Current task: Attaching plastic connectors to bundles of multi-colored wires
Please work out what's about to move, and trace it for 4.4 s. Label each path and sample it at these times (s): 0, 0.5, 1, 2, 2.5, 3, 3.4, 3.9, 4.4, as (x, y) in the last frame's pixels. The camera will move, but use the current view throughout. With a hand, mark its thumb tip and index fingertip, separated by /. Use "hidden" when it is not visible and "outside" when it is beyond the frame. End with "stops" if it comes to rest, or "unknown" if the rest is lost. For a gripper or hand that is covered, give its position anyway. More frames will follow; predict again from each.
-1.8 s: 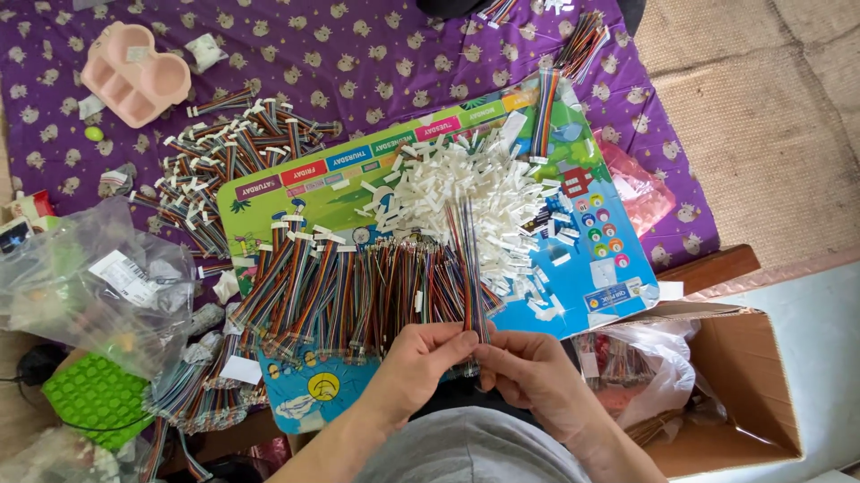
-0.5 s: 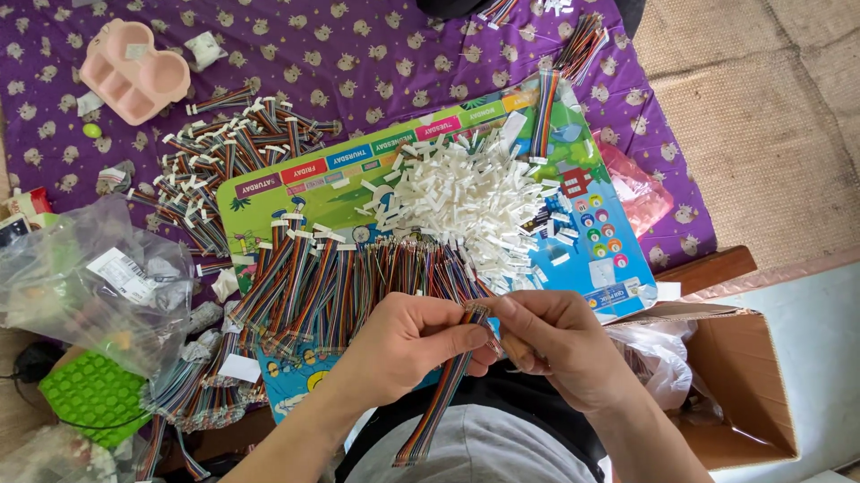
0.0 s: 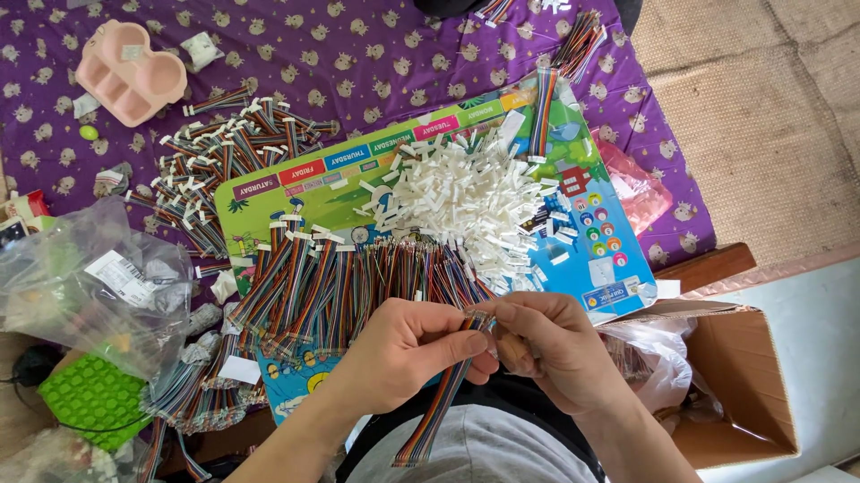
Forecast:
multi-colored wire bundle: (443, 389) (443, 388) (443, 391) (437, 396) (444, 376) (434, 372) (435, 383) (443, 389) (421, 418)
small white plastic connector: hidden hidden hidden hidden hidden (487, 354) (490, 350) (474, 342) (476, 376)
left hand: (486, 342)/(490, 363) (486, 340)/(493, 358) (484, 347)/(492, 359) (488, 341)/(492, 357) (490, 325)/(494, 348) (458, 355)/(466, 361) (465, 372)/(472, 378) (480, 375)/(488, 386) (483, 410)/(490, 418)
right hand: (499, 308)/(473, 311) (510, 294)/(475, 313) (496, 307)/(502, 347) (479, 309)/(478, 346) (494, 301)/(477, 314) (479, 326)/(467, 305) (472, 332)/(475, 315) (478, 335)/(469, 324) (478, 394)/(469, 382)

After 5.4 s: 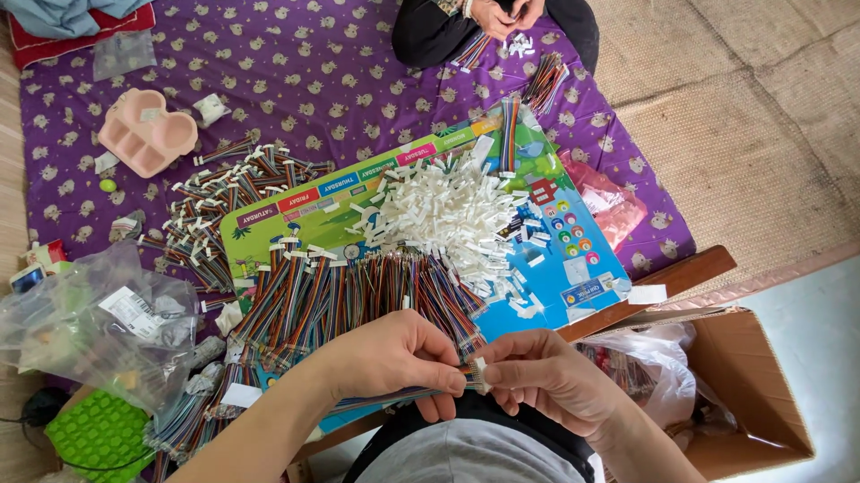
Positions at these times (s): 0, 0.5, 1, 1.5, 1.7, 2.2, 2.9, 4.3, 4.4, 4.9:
multi-colored wire bundle: (400, 393) (400, 394) (395, 397) (388, 390) (388, 385) (394, 362) (272, 300) hidden hidden hidden
multi-colored wire bundle: hidden hidden hidden hidden hidden hidden hidden (455, 281) (443, 288) (418, 292)
small white plastic connector: (480, 368) (478, 372) (466, 376) (461, 368) (460, 363) (462, 345) hidden hidden hidden hidden
left hand: (466, 386)/(460, 398) (465, 386)/(459, 397) (460, 386)/(451, 400) (447, 373)/(436, 395) (449, 370)/(429, 388) (443, 355)/(424, 375) (298, 280)/(282, 261) (463, 326)/(476, 326) (464, 327)/(473, 320) (415, 260)/(428, 266)
right hand: (486, 375)/(477, 364) (480, 377)/(474, 373) (463, 381)/(463, 382) (460, 372)/(461, 373) (456, 367)/(461, 366) (460, 353)/(461, 350) (463, 337)/(482, 349) (454, 339)/(467, 363) (449, 343)/(441, 353) (451, 356)/(451, 372)

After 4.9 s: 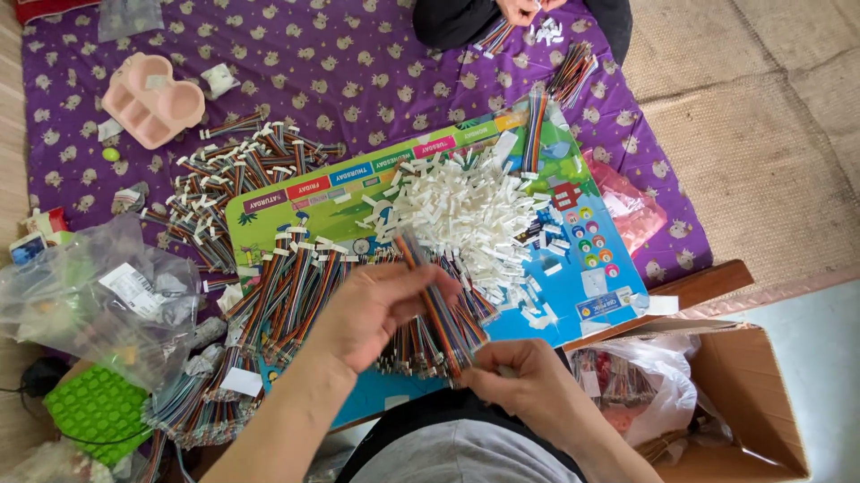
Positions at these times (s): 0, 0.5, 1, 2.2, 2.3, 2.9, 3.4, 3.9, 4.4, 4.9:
multi-colored wire bundle: (433, 306) (446, 383) (437, 397) (430, 399) (425, 396) (415, 394) (401, 402) (408, 395) (400, 386) (384, 384)
small white plastic connector: hidden hidden hidden hidden hidden (471, 346) (466, 336) (454, 351) (452, 350) (465, 361)
left hand: (433, 273)/(445, 280) (492, 326)/(485, 362) (482, 344)/(495, 344) (473, 346)/(484, 352) (470, 345)/(477, 356) (463, 338)/(472, 348) (450, 364)/(459, 370) (451, 364)/(463, 369) (454, 366)/(462, 377) (447, 380)/(445, 391)
right hand: (463, 374)/(461, 391) (468, 308)/(464, 325) (482, 300)/(458, 321) (482, 312)/(490, 349) (486, 307)/(456, 329) (469, 315)/(455, 329) (473, 340)/(455, 324) (459, 358)/(452, 353) (458, 359)/(456, 338) (468, 367)/(463, 359)

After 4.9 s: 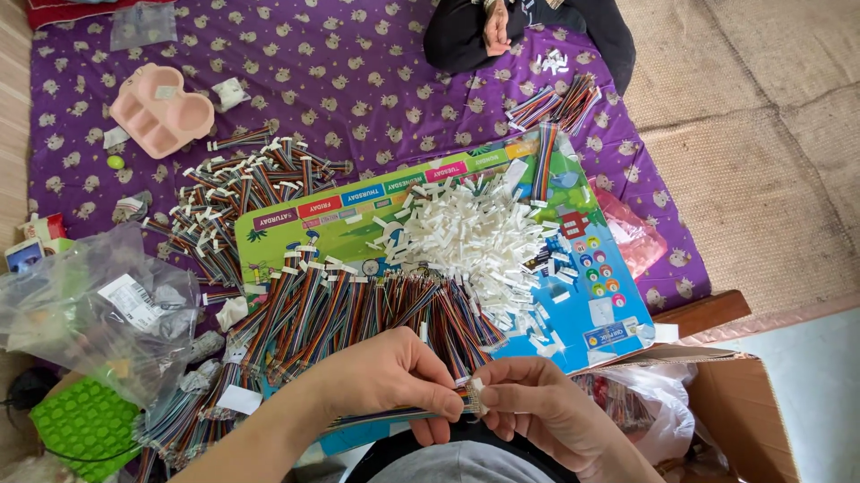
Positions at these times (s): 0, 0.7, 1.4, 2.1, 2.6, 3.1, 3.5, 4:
multi-colored wire bundle: (398, 412) (400, 413) (396, 418) (390, 427) (389, 423) (398, 405) (397, 402) (297, 322)
small white plastic connector: (477, 389) (478, 394) (473, 399) (464, 398) (465, 401) (468, 374) (458, 368) hidden
left hand: (464, 411)/(460, 422) (462, 414)/(457, 428) (460, 418)/(451, 432) (459, 419)/(451, 433) (450, 416)/(432, 442) (465, 389)/(454, 411) (449, 384)/(430, 404) (386, 342)/(374, 328)
right hand: (481, 396)/(475, 387) (482, 399)/(472, 388) (477, 403)/(469, 396) (459, 408)/(465, 409) (462, 407)/(462, 402) (470, 382)/(467, 377) (461, 374)/(458, 371) (481, 360)/(484, 383)

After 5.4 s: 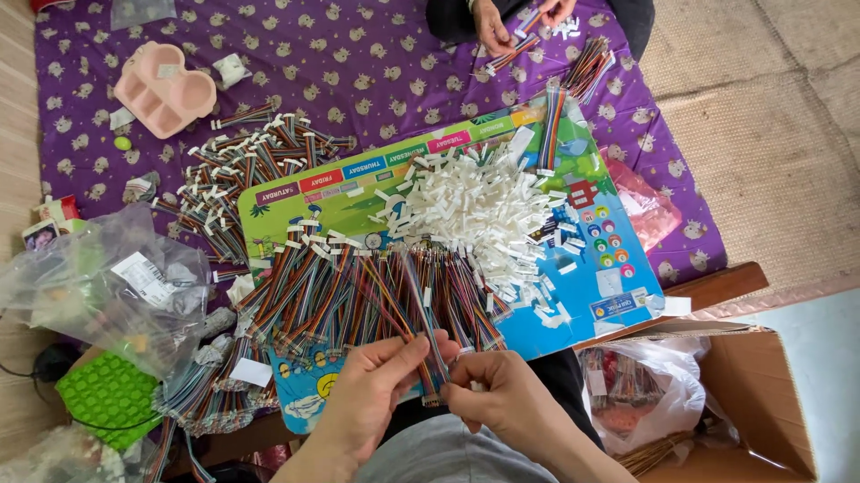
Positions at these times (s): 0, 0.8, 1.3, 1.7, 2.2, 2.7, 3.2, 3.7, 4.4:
multi-colored wire bundle: (414, 329) (448, 380) (445, 383) (445, 371) (447, 370) (429, 356) (420, 347) (417, 370) (412, 368)
small white plastic connector: hidden hidden hidden hidden hidden hidden (476, 321) (478, 340) (490, 341)
left hand: (426, 341)/(452, 345) (476, 346)/(474, 365) (480, 350)/(480, 363) (475, 346)/(475, 364) (477, 349)/(475, 368) (461, 322)/(473, 330) (456, 321)/(466, 333) (470, 361)/(479, 368) (463, 362)/(467, 371)
right hand: (444, 392)/(464, 416) (462, 305)/(442, 320) (484, 301)/(486, 347) (477, 303)/(444, 324) (455, 307)/(449, 331) (474, 299)/(453, 312) (480, 317)/(467, 302) (481, 366)/(476, 351) (494, 346)/(486, 336)

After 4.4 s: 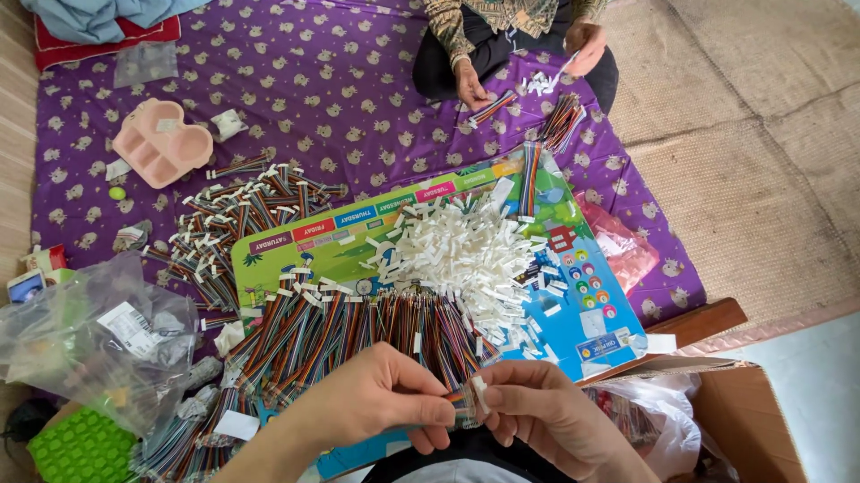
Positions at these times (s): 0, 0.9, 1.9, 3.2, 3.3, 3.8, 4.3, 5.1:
multi-colored wire bundle: (403, 421) (402, 416) (402, 410) (402, 416) (401, 416) (324, 362) hidden hidden
small white plastic connector: (480, 390) (476, 401) (478, 402) (471, 388) (469, 388) (377, 329) hidden hidden
left hand: (453, 415)/(458, 423) (455, 414)/(455, 424) (456, 411)/(451, 421) (460, 399)/(439, 423) (452, 399)/(437, 409) (369, 343)/(375, 347) (424, 408)/(394, 408) (452, 422)/(477, 416)
right hand: (484, 396)/(475, 386) (481, 409)/(474, 400) (480, 409)/(471, 395) (472, 399)/(471, 392) (471, 400)/(467, 390) (453, 383)/(445, 377) (426, 401)/(448, 400) (478, 415)/(488, 441)

